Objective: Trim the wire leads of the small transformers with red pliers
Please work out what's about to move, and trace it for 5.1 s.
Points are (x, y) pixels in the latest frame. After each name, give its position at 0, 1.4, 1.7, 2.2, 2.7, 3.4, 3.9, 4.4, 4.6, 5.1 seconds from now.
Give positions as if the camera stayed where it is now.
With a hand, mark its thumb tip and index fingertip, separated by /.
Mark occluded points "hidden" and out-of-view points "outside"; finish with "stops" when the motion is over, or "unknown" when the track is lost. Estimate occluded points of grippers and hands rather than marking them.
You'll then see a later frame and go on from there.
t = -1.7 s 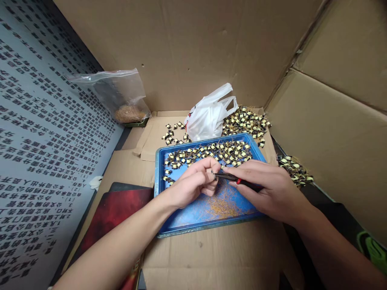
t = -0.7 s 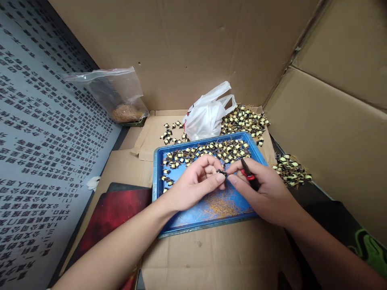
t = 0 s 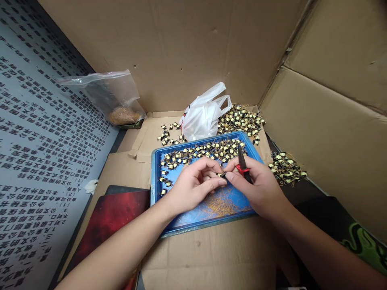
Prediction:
red and black pliers: (244, 169) (248, 176) (249, 175) (250, 178) (249, 169) (231, 173) stops
small yellow and black transformer: (221, 175) (217, 173) (217, 173) (216, 173) (213, 166) (208, 164) (209, 164) (209, 164) (208, 164) (206, 162)
left hand: (229, 183)/(220, 176) (220, 179)/(219, 169) (220, 179)/(220, 170) (221, 180)/(218, 169) (218, 175)/(224, 163) (208, 163)/(226, 156) (209, 164)/(227, 158) (209, 164)/(226, 158) (207, 163)/(224, 160) (205, 160)/(220, 156)
right hand: (225, 174)/(228, 176) (226, 177)/(223, 178) (225, 178)/(223, 178) (226, 178)/(219, 175) (237, 174)/(238, 166) (230, 176)/(225, 166) (232, 177)/(225, 164) stops

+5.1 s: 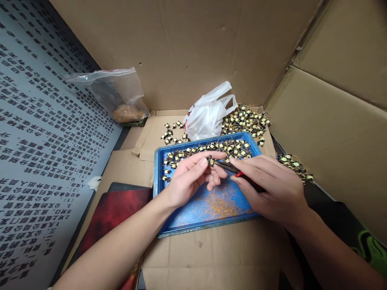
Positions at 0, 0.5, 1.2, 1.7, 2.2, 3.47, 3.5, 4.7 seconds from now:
red and black pliers: (238, 172) (235, 172) (236, 173) (246, 166) (235, 172) (237, 171) (236, 171) (248, 172)
small yellow and black transformer: (211, 162) (213, 163) (214, 164) (211, 163) (212, 163) (213, 156) (212, 156) (226, 170)
left hand: (210, 160)/(225, 156) (213, 162)/(229, 159) (213, 164)/(230, 161) (210, 161)/(226, 162) (212, 161)/(228, 157) (204, 148)/(215, 150) (203, 147)/(215, 150) (225, 174)/(229, 164)
right hand: (237, 175)/(230, 164) (236, 176)/(229, 164) (237, 177)/(229, 165) (243, 171)/(238, 159) (236, 176)/(230, 164) (233, 175)/(229, 163) (231, 176)/(226, 165) (228, 173)/(228, 171)

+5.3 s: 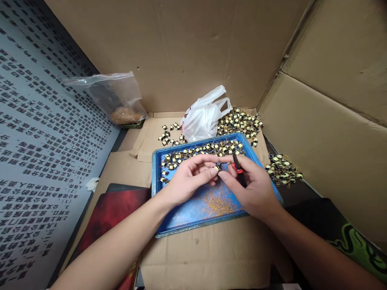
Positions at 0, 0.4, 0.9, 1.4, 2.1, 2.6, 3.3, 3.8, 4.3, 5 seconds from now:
red and black pliers: (239, 169) (238, 171) (239, 166) (232, 169) (232, 169) (245, 162) (233, 170) (232, 168) (232, 168) (243, 175)
small yellow and black transformer: (218, 168) (218, 169) (219, 169) (211, 161) (210, 161) (206, 161) (209, 162) (209, 163) (209, 163) (218, 175)
left hand: (220, 172)/(223, 162) (220, 173)/(221, 168) (219, 172)/(223, 159) (211, 166)/(218, 153) (210, 165)/(219, 154) (209, 165)/(215, 156) (208, 162)/(219, 155) (208, 162)/(220, 157) (208, 162)/(219, 157) (221, 170)/(219, 174)
right hand: (221, 172)/(218, 163) (223, 171)/(220, 169) (226, 169)/(224, 157) (225, 171)/(221, 159) (227, 172)/(222, 159) (236, 166)/(229, 154) (225, 172)/(221, 161) (228, 171)/(224, 158) (230, 169)/(225, 157) (227, 171)/(223, 176)

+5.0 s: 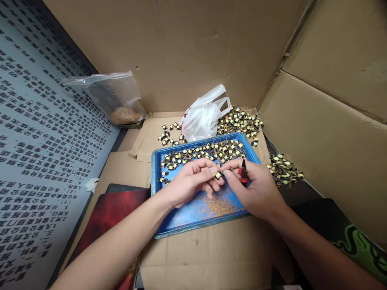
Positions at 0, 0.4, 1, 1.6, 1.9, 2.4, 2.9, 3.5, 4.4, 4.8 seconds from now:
red and black pliers: (244, 175) (244, 173) (244, 173) (246, 173) (248, 173) (236, 166) (235, 170) (235, 171) (235, 172) (243, 165)
small yellow and black transformer: (218, 175) (221, 173) (221, 172) (220, 171) (219, 171) (213, 163) (215, 160) (215, 161) (215, 162) (213, 164)
left hand: (221, 170)/(219, 175) (223, 173)/(221, 173) (223, 173)/(218, 175) (221, 170)/(219, 171) (220, 169)/(220, 170) (214, 164)/(218, 159) (213, 163)/(214, 160) stops
right hand: (227, 171)/(223, 176) (228, 171)/(225, 178) (228, 172)/(227, 179) (226, 171)/(224, 177) (225, 171)/(223, 175) (230, 169)/(223, 158) (230, 173)/(221, 156) (229, 173)/(220, 158) (228, 174)/(216, 161) (234, 167)/(225, 152)

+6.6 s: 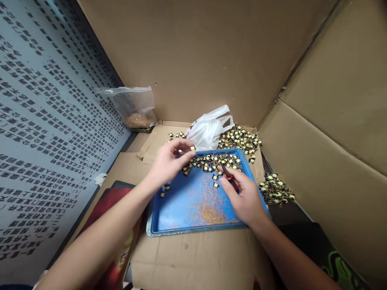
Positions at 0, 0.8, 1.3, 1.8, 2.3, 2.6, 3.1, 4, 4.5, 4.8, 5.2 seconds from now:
red and black pliers: (230, 178) (240, 146) (231, 172) (232, 173) (230, 171) (231, 172) (232, 171) (229, 172) stops
left hand: (197, 154)/(194, 148) (209, 167)/(207, 167) (211, 168)/(209, 173) (211, 172)/(208, 181) (210, 173)/(209, 184) (211, 173)/(209, 184) (212, 173)/(210, 183) (213, 175)/(210, 184) (213, 175)/(208, 185) (213, 176)/(209, 186) (214, 177)/(210, 188)
right hand: (222, 179)/(219, 169) (231, 150)/(227, 140) (214, 172)/(207, 165) (214, 172)/(213, 175) (216, 176)/(215, 175) (213, 173)/(216, 179) (213, 171)/(215, 176) (213, 177)/(216, 179) stops

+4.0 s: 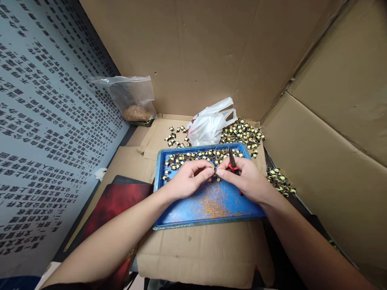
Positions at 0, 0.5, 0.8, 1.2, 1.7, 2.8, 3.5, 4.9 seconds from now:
red and black pliers: (233, 167) (230, 167) (231, 167) (231, 168) (243, 162) (234, 175) stops
left hand: (217, 171)/(213, 179) (216, 171)/(211, 180) (216, 171)/(211, 181) (217, 172)/(213, 183) (213, 165)/(211, 176) (215, 171)/(220, 167) (211, 160)/(208, 164) (217, 176)/(211, 193)
right hand: (216, 172)/(220, 174) (214, 170)/(220, 174) (214, 170)/(220, 174) (214, 172)/(221, 174) (223, 164)/(222, 157) (214, 174)/(220, 171) (216, 171)/(220, 169) (216, 173)/(215, 175)

